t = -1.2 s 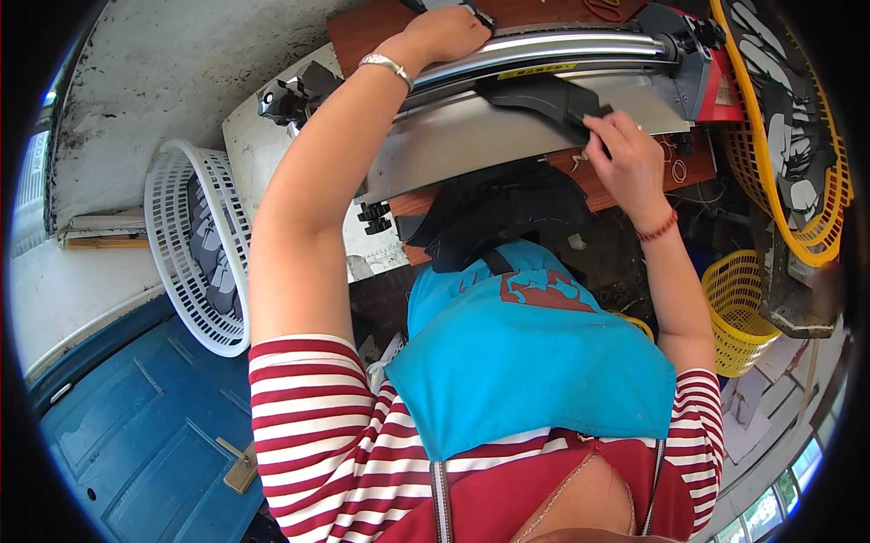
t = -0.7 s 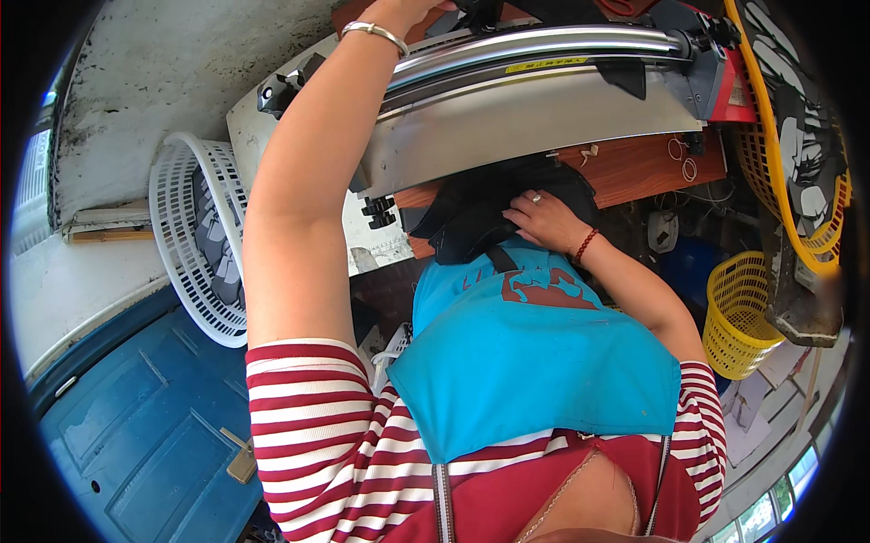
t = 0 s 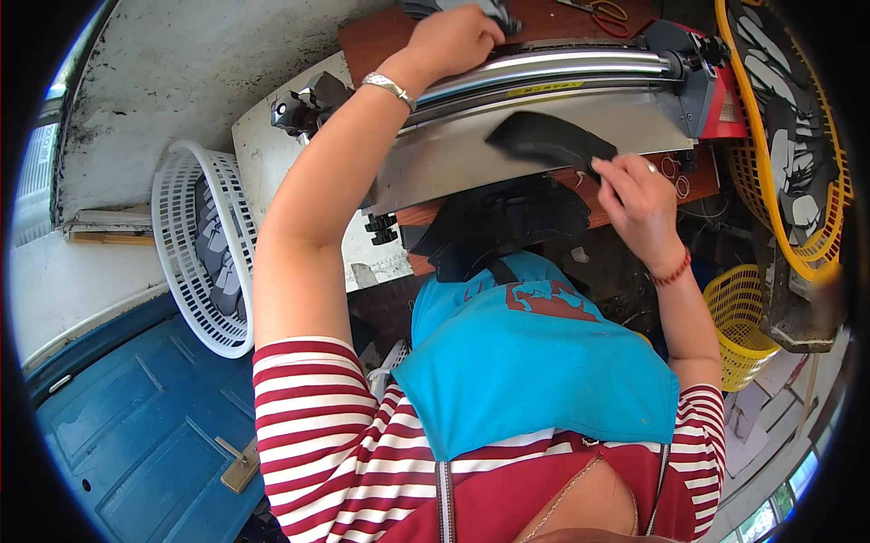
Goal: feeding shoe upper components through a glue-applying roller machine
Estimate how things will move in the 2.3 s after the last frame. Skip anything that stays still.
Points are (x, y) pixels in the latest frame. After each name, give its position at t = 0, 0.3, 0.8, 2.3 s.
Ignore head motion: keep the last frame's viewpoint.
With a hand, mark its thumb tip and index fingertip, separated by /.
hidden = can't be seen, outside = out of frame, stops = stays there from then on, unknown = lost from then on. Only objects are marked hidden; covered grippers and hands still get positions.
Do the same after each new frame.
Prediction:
black curved shoe upper piece: (551, 138) (608, 117) outside hidden
bunch of dark shoe upper pieces: (489, 14) (495, 33) outside hidden
left hand: (491, 34)/(492, 37) (481, 45)/(481, 42) outside (504, 46)/(495, 39)
right hand: (603, 181)/(594, 164) (525, 232)/(517, 215) (515, 252)/(505, 239) (579, 158)/(572, 140)

